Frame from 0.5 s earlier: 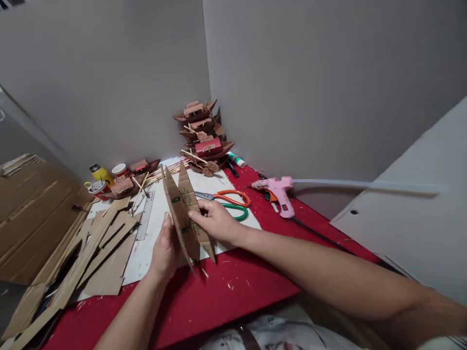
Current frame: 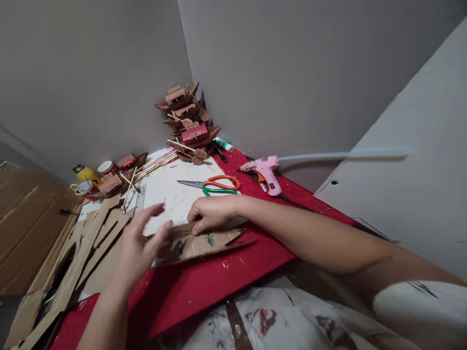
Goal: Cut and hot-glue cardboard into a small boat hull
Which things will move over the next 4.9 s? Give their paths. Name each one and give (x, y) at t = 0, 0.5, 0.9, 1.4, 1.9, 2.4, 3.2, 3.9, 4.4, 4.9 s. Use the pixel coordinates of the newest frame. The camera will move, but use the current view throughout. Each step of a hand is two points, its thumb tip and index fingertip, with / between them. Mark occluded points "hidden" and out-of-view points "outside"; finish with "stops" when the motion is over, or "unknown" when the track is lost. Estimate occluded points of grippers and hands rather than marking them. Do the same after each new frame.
cardboard boat hull cutout: (193, 245) (197, 245) (197, 238) (199, 237) (205, 239) (188, 220) (205, 228) (176, 245) (183, 236) (189, 234)
left hand: (165, 221)/(160, 208) (185, 232)/(187, 237) (191, 228)/(189, 237) (197, 226)/(192, 235) (191, 231)/(196, 238) (177, 213)/(178, 217) (191, 207)/(189, 218) (184, 228)/(180, 237) (184, 222)/(183, 227) (186, 222)/(188, 227)
right hand: (196, 234)/(198, 234) (210, 223)/(210, 225) (208, 218)/(205, 221) (209, 218)/(211, 221) (208, 219)/(209, 223) (212, 177)/(205, 177) (204, 203)/(202, 206) (217, 168)/(212, 166) (194, 216)/(194, 217) (199, 218)/(199, 222)

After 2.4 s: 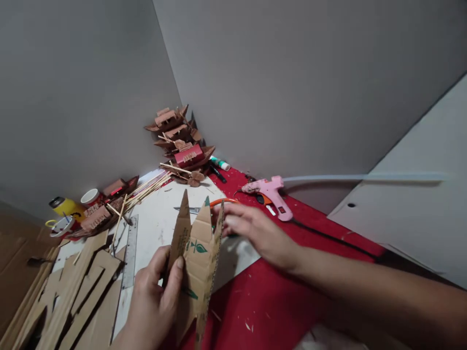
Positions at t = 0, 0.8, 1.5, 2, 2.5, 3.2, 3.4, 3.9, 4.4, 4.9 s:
cardboard boat hull cutout: (196, 270) (221, 288) (183, 309) (188, 285) (196, 281) (190, 284) (192, 285) (183, 289) (180, 298) (179, 291)
left hand: (180, 262)/(182, 267) (198, 256)/(197, 270) (190, 281)/(186, 294) (187, 265)/(187, 271) (190, 264)/(193, 271) (182, 269)/(183, 279) (181, 270)/(182, 281) (160, 283)/(163, 286) (163, 286)/(167, 294) (159, 286)/(167, 281)
right hand: (222, 218)/(212, 214) (216, 252)/(214, 257) (227, 206)/(219, 200) (199, 256)/(199, 256) (204, 257)/(205, 261) (196, 259)/(199, 262) (196, 259)/(199, 264) (190, 269)/(192, 267) (186, 279)/(188, 282) (182, 273)/(183, 278)

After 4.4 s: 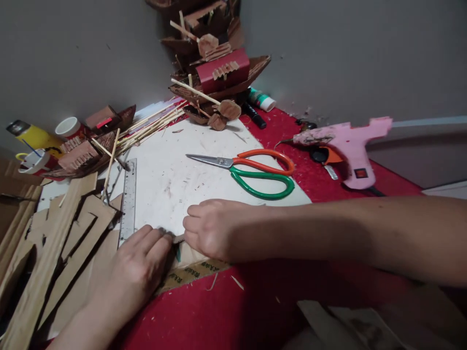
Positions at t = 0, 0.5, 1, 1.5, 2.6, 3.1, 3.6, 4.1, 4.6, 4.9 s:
cardboard boat hull cutout: (188, 261) (188, 254) (188, 253) (187, 256) (169, 291) outside (237, 317) (238, 305) (239, 301) (234, 275)
left hand: (167, 248)/(171, 254) (161, 246)/(172, 241) (156, 240)/(162, 244) (162, 244)/(167, 251) unknown
right hand: (196, 241)/(198, 243) (192, 234)/(192, 239) (188, 235)/(195, 238) (195, 239)/(195, 244) (173, 266)/(155, 254) (236, 210)/(197, 208) (239, 215)/(218, 213) (226, 253)/(213, 235) (222, 231)/(224, 232) (224, 223)/(216, 211)

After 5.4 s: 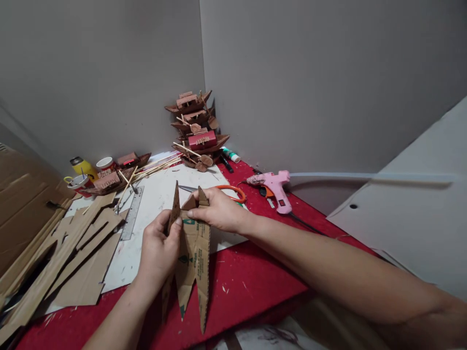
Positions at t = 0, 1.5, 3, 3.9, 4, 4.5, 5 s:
cardboard boat hull cutout: (190, 248) (185, 253) (180, 252) (182, 251) (177, 248) (182, 253) (183, 254)

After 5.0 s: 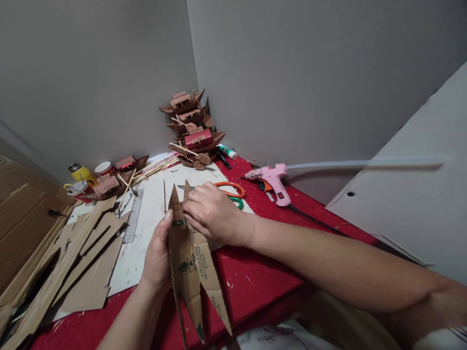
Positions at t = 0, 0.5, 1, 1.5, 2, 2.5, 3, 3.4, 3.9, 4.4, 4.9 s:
cardboard boat hull cutout: (185, 253) (177, 248) (185, 245) (192, 251) (197, 254) (198, 255) (198, 250) (198, 251) (195, 253) (198, 254) (193, 255)
left hand: (170, 216)/(176, 209) (164, 209)/(171, 207) (166, 210)/(175, 205) (176, 212)/(175, 208) (179, 217)/(180, 212) (179, 219)/(179, 214) (181, 214)/(180, 207) (182, 221)/(182, 222) (179, 220)/(182, 219) (185, 220)/(188, 212) (186, 218)/(186, 213)
right hand: (184, 214)/(187, 213) (180, 216)/(183, 217) (180, 202)/(179, 196) (185, 211)/(178, 209) (185, 212)/(185, 217) (185, 211)/(190, 218) (190, 207)/(186, 211) (193, 212)/(193, 214) (191, 212)/(189, 217) (184, 214)/(179, 205) (185, 216)/(184, 212)

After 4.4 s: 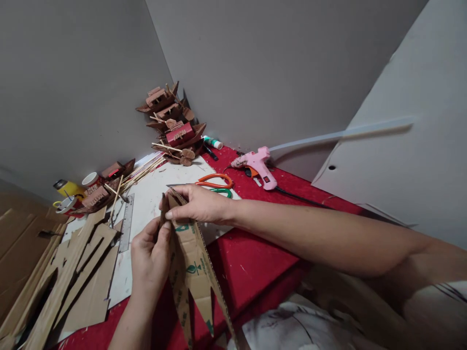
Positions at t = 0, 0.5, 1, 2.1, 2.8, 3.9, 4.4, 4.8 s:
cardboard boat hull cutout: (188, 256) (183, 257) (179, 247) (187, 248) (183, 242) (178, 224) (181, 221) (180, 218)
left hand: (172, 223)/(175, 214) (173, 221)/(174, 215) (174, 224)/(171, 218) (173, 226)/(174, 222) (173, 231)/(173, 225) (168, 223)/(167, 225) (173, 229)/(171, 241) (172, 226)/(169, 241)
right hand: (168, 217)/(162, 210) (170, 219)/(168, 215) (170, 204)/(172, 199) (173, 218)/(176, 211) (173, 214)/(175, 209) unknown

